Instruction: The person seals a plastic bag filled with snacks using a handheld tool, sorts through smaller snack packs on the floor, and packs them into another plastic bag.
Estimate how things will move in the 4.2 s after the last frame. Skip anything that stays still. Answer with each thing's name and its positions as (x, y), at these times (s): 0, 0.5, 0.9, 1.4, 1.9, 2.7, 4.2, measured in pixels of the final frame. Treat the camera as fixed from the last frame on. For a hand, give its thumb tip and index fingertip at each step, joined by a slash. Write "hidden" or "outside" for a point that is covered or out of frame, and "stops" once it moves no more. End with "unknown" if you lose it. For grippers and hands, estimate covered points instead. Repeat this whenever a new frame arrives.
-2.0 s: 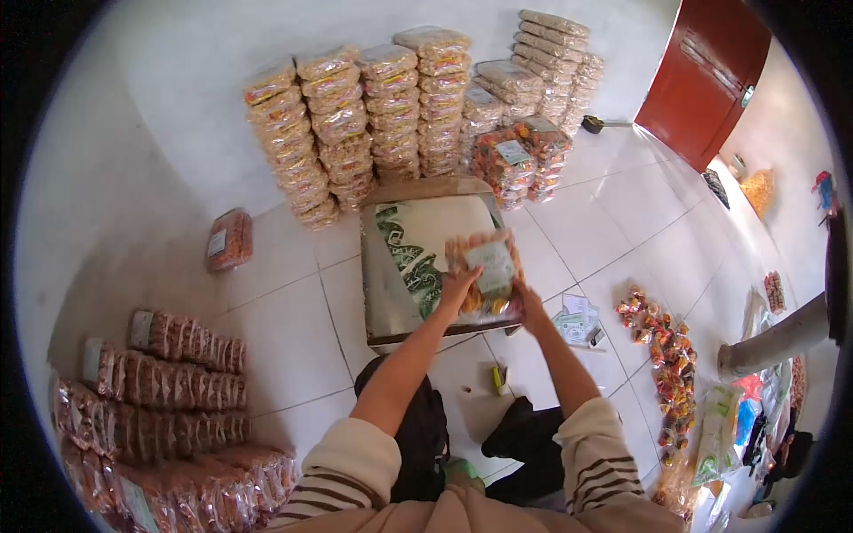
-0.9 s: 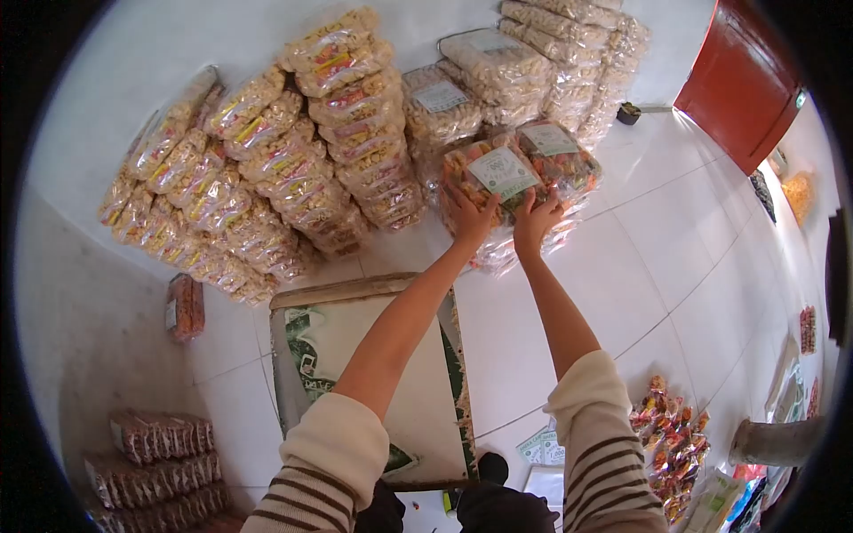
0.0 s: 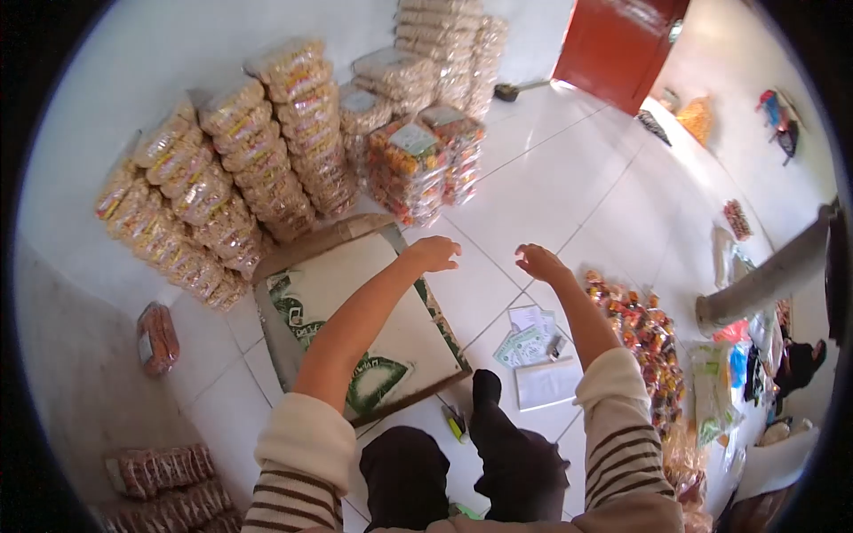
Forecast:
clear plastic bag: hidden hidden hidden (549, 379) (547, 395) (569, 368) (370, 348)
left hand: (454, 273)/(456, 258) (544, 396)/(545, 375) (527, 401)/(526, 386) (538, 395)/(545, 373) (548, 387)/(544, 386) (592, 371)/(581, 368) (287, 380)/(284, 357)
right hand: (517, 270)/(518, 264) (626, 389)/(626, 385) (575, 389)/(575, 391) (541, 391)/(564, 380) (555, 389)/(558, 388) (623, 375)/(627, 370) (421, 356)/(401, 352)

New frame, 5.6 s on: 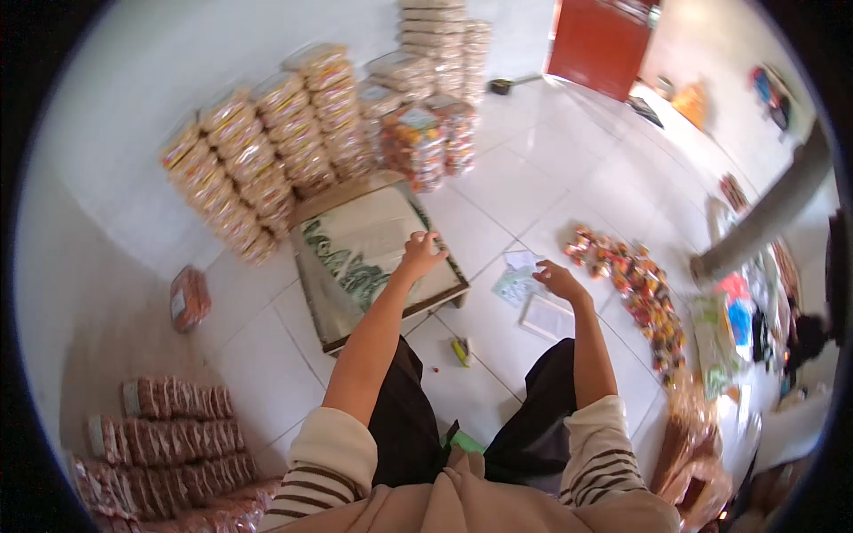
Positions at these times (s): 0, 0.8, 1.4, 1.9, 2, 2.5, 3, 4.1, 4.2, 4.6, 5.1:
bunch of small red snack packs: hidden hidden hidden hidden hidden hidden (621, 310) (597, 303) (596, 302) (617, 294) (636, 263)
left hand: (449, 256)/(434, 234) (615, 317)/(618, 306) (648, 305)/(659, 293) (644, 304)/(651, 299) (647, 300)/(649, 296) (640, 279)/(638, 280) (620, 298)/(617, 299) (610, 300)/(598, 291) (606, 299)/(595, 291) (619, 283)/(610, 276) (639, 253)/(632, 239)
right hand: (532, 275)/(538, 266) (645, 385)/(647, 381) (647, 320)/(661, 316) (650, 318)/(658, 318) (655, 319)/(661, 319) (647, 305)/(653, 305) (630, 317)/(635, 311) (614, 323)/(630, 317) (611, 318)/(627, 307) (632, 300)/(632, 295) (616, 281)/(655, 254)

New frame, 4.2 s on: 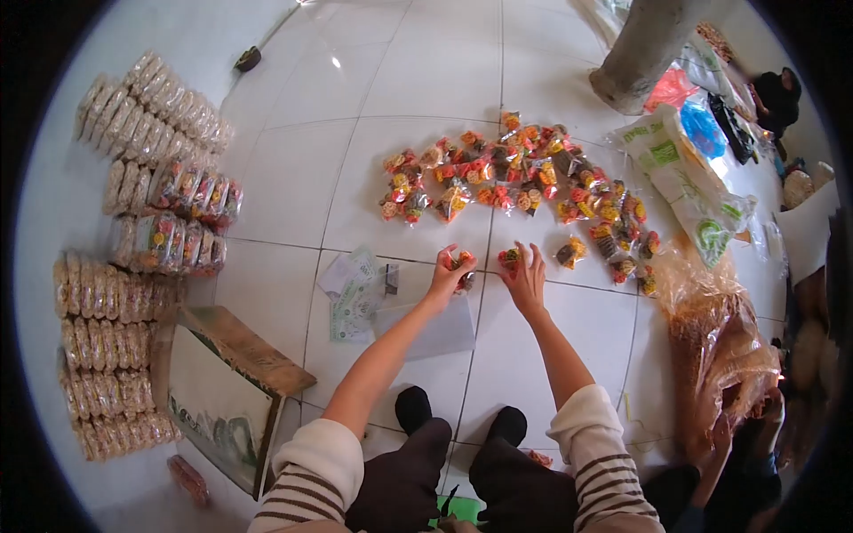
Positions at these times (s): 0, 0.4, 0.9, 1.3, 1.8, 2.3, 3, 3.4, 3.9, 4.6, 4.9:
clear plastic bag: (220, 399) (220, 399) (220, 399) (220, 399) (220, 399) (222, 404) (220, 409) (218, 408) (214, 419) (229, 426) (223, 430)
bunch of small red snack packs: (464, 268) (474, 270) outside outside outside (215, 449) (205, 473) (222, 458) (215, 465) (206, 472) (202, 475)
left hand: (474, 260)/(457, 246) (462, 255)/(449, 236) (279, 468)/(280, 376) outside/(207, 500) (183, 482)/(185, 456) (240, 456)/(233, 455) (232, 446)/(231, 446) (216, 443)/(218, 442) (217, 450)/(217, 444) (221, 446)/(223, 450) (214, 455)/(216, 441)
right hand: (504, 271)/(519, 243) (507, 261)/(506, 245) (328, 463)/(360, 390) outside/(231, 524) (218, 505)/(185, 482) (228, 433)/(236, 403) (225, 464)/(217, 431) (243, 450)/(235, 422) (234, 457)/(228, 425) (226, 462)/(219, 432) (226, 463)/(212, 435)

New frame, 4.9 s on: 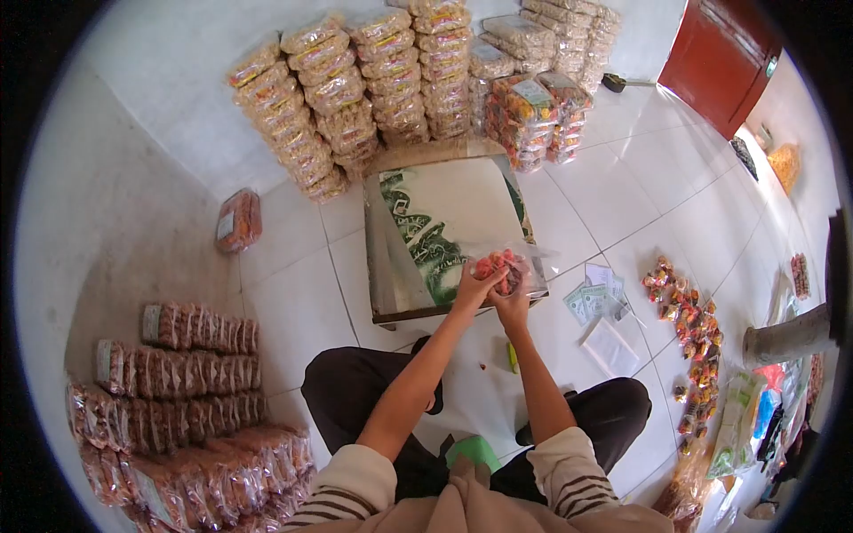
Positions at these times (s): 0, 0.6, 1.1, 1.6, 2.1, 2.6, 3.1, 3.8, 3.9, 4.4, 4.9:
clear plastic bag: (507, 263) (506, 247) (486, 259) (485, 281) (493, 282) (484, 276) (478, 260) (448, 235) stops
bunch of small red snack packs: (498, 269) (494, 253) (488, 223) (483, 230) (485, 235) (482, 229) (470, 216) (460, 224) stops
left hand: (504, 269)/(477, 258) (502, 248)/(478, 243) (488, 298)/(489, 297) (490, 339)/(494, 342) (461, 238)/(461, 246) (464, 236)/(458, 244) (460, 227)/(452, 235) (596, 287)/(594, 245) (630, 336)/(643, 296) (683, 369)/(697, 349) (711, 343)/(722, 326)
right hand: (484, 282)/(513, 257) (479, 270)/(512, 235) (496, 224)/(501, 207) (476, 224)/(485, 214) (471, 248)/(505, 224) (478, 243)/(503, 223) (468, 300)/(471, 275) (665, 484)/(664, 477) (640, 491)/(639, 485) (691, 437)/(688, 441) (718, 366)/(724, 369)

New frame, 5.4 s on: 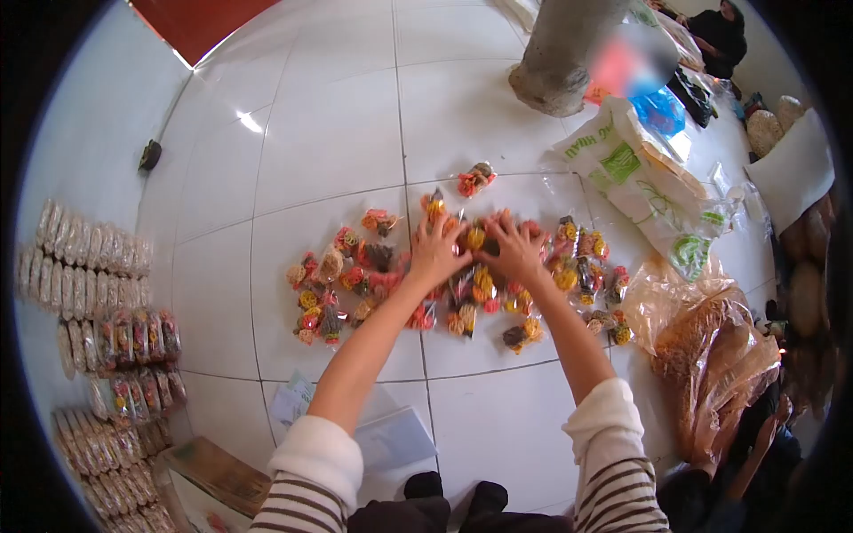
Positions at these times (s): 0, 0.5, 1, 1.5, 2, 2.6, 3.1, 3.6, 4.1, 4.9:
bunch of small yellow snack packs: hidden hidden hidden hidden hidden hidden hidden hidden (452, 435) (371, 502)
pile of small colorful snack packs: (473, 273) (524, 334) (485, 349) (450, 338) (445, 333) (487, 352) (472, 362) (451, 376) (456, 358) (456, 358)
left hand: (469, 255)/(467, 222) (572, 269)/(578, 237) (547, 339)/(563, 320) (347, 268)/(324, 241) (407, 300)/(392, 276) (522, 306)/(525, 270) (482, 362)/(486, 336) (393, 431)/(383, 411) (446, 450)/(438, 432) (379, 508)/(369, 487)
right hand: (478, 256)/(489, 221) (594, 267)/(608, 249) (544, 344)/(554, 316) (451, 211)/(456, 177) (410, 279)/(406, 256) (538, 280)/(547, 256) (508, 358)/(510, 344) (453, 414)/(455, 405) (451, 453)/(454, 431) (440, 494)/(430, 480)

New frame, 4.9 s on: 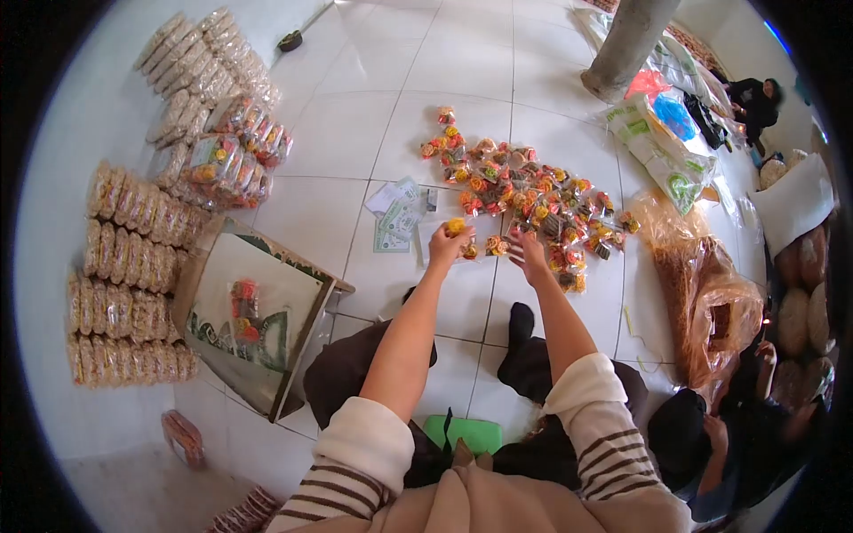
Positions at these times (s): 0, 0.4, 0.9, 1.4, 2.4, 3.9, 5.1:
clear plastic bag: (249, 317) (249, 317) (249, 317) (249, 317) (249, 317) (284, 319) (269, 328)
bunch of small yellow snack packs: (460, 236) (451, 236) (492, 218) (465, 234) (275, 241) (350, 303) (281, 361)
left hand: (472, 228)/(460, 228) (456, 224)/(452, 218) (501, 212)/(493, 203) (475, 223)/(466, 219) (231, 219)/(261, 190) (322, 357)/(305, 365) (275, 379)/(275, 377)
right hand: (519, 233)/(510, 228) (501, 253)/(496, 234) (498, 223)/(501, 212) (514, 242)/(520, 220) (272, 299)/(265, 209) (341, 315)/(365, 288) (280, 382)/(281, 344)

